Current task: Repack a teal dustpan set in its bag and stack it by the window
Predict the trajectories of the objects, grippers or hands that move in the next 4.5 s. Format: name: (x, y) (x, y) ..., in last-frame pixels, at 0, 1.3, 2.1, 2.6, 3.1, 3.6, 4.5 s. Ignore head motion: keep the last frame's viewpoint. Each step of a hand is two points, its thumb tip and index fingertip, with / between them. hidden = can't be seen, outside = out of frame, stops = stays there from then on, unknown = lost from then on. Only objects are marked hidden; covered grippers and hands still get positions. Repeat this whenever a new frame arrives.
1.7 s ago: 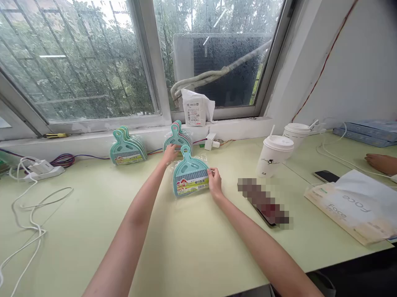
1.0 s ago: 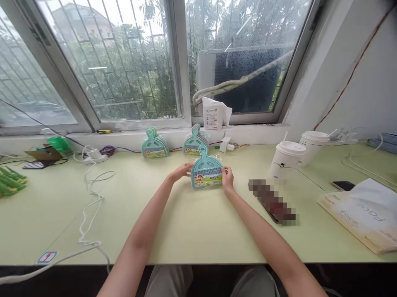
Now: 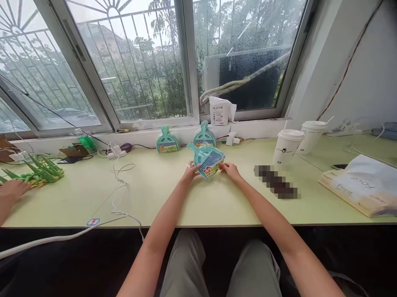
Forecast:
teal dustpan: (207, 159) (220, 160) (213, 162) (208, 162) (204, 161) (201, 172) (223, 176)
teal hand brush with blue bristles: (207, 158) (219, 158) (211, 163) (207, 166) (223, 161) (235, 173) (224, 175)
colorful label card: (213, 167) (224, 164) (226, 154) (260, 161) stops
clear plastic bag: (205, 156) (165, 162) stops
left hand: (202, 164)/(199, 161) (158, 163)/(150, 160) unknown
right hand: (218, 162)/(220, 168) (227, 161)/(231, 159) (230, 155)/(228, 161) (211, 162)/(211, 160) (225, 153)/(218, 156) (231, 167)/(236, 165) (215, 172)/(216, 171)

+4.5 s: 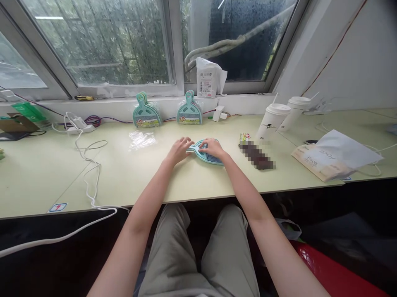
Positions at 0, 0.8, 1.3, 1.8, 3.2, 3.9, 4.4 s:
teal dustpan: (207, 153) (201, 151) (172, 137) (165, 135) (185, 135) (190, 142) (193, 143)
teal hand brush with blue bristles: (208, 153) (202, 151) (173, 138) (166, 136) (185, 133) (189, 141) (191, 141)
colorful label card: (245, 138) (245, 138) (245, 138) (201, 137) (189, 139) (193, 143) (196, 144)
clear plastic bag: (142, 140) (142, 140) (142, 140) (142, 140) (142, 140) (161, 144) (150, 137)
left hand: (190, 151)/(193, 145) (184, 143)/(187, 140) (169, 139)/(163, 135) (165, 139)/(163, 133) (184, 142)/(182, 134) (171, 149)/(174, 150) (162, 146)/(169, 141)
right hand: (199, 150)/(200, 149) (194, 146)/(196, 145) (218, 125)/(228, 125) (203, 136)/(203, 137) unknown

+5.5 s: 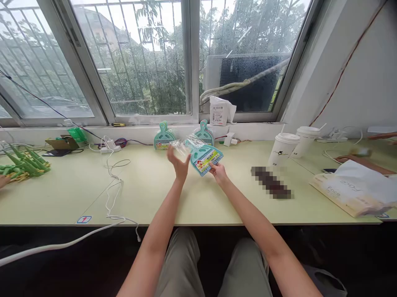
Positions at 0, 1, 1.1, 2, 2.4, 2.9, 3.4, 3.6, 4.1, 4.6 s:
teal dustpan: (205, 158) (207, 152) (205, 154) (208, 161) (205, 162) (206, 160) (208, 158) (209, 158) (210, 154) (212, 152)
teal hand brush with blue bristles: (203, 156) (206, 150) (204, 153) (207, 160) (204, 160) (205, 160) (207, 156) (207, 156) (210, 152) (212, 151)
colorful label card: (208, 161) (211, 157) (210, 158) (214, 162) (210, 165) (212, 163) (213, 162) (214, 162) (214, 161) (216, 159)
clear plastic bag: (184, 148) (192, 145) (189, 145) (177, 153) (185, 152) (190, 154) (192, 153) (195, 155) (201, 148) (209, 149)
left hand: (189, 154)/(178, 146) (200, 156)/(202, 154) (192, 154)/(194, 150) (172, 155)/(176, 151) (186, 156)/(193, 157) (193, 158)/(201, 163) (203, 164)/(207, 165) (205, 166)/(210, 169) (204, 158)/(207, 159) (209, 162)/(213, 161)
right hand: (207, 162)/(209, 161) (211, 159)/(214, 157) (211, 159)/(214, 158) (217, 165)/(216, 161) (212, 166)/(212, 162) (213, 164)/(214, 161) (212, 162)/(215, 159) (214, 162)/(216, 159) (214, 159)/(216, 158) (216, 159)/(217, 156)

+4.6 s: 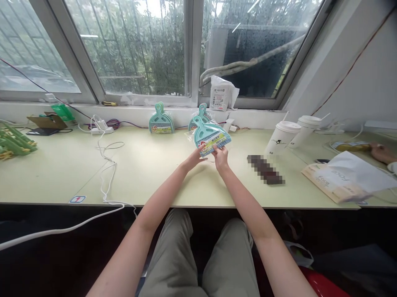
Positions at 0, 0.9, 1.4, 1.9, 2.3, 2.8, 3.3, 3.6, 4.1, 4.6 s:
teal dustpan: (210, 137) (197, 147) (203, 149) (192, 140) (163, 129) (159, 126) (158, 124) stops
teal hand brush with blue bristles: (209, 136) (197, 146) (203, 147) (192, 138) (163, 128) (158, 124) (158, 123) stops
colorful label card: (213, 145) (200, 153) (203, 155) (191, 147) (164, 137) (160, 132) (159, 131) stops
clear plastic bag: (207, 133) (196, 145) (203, 146) (192, 137) (163, 127) (158, 124) (158, 122) stops
bagged teal dustpan set: (201, 116) (201, 116) (201, 116) (201, 116) (201, 116) (201, 116) (198, 120) (200, 122) (200, 121) (196, 134)
left hand: (206, 147)/(210, 146) (192, 153)/(193, 151) (194, 145)/(198, 151) unknown
right hand: (213, 144)/(215, 142) (213, 147)/(213, 148) (214, 152)/(214, 147) (199, 150)/(204, 139) (177, 137)/(174, 131) (170, 129)/(172, 120) (202, 126)/(209, 123) (209, 131)/(212, 131) (212, 132)/(211, 132) (214, 134)/(211, 136)

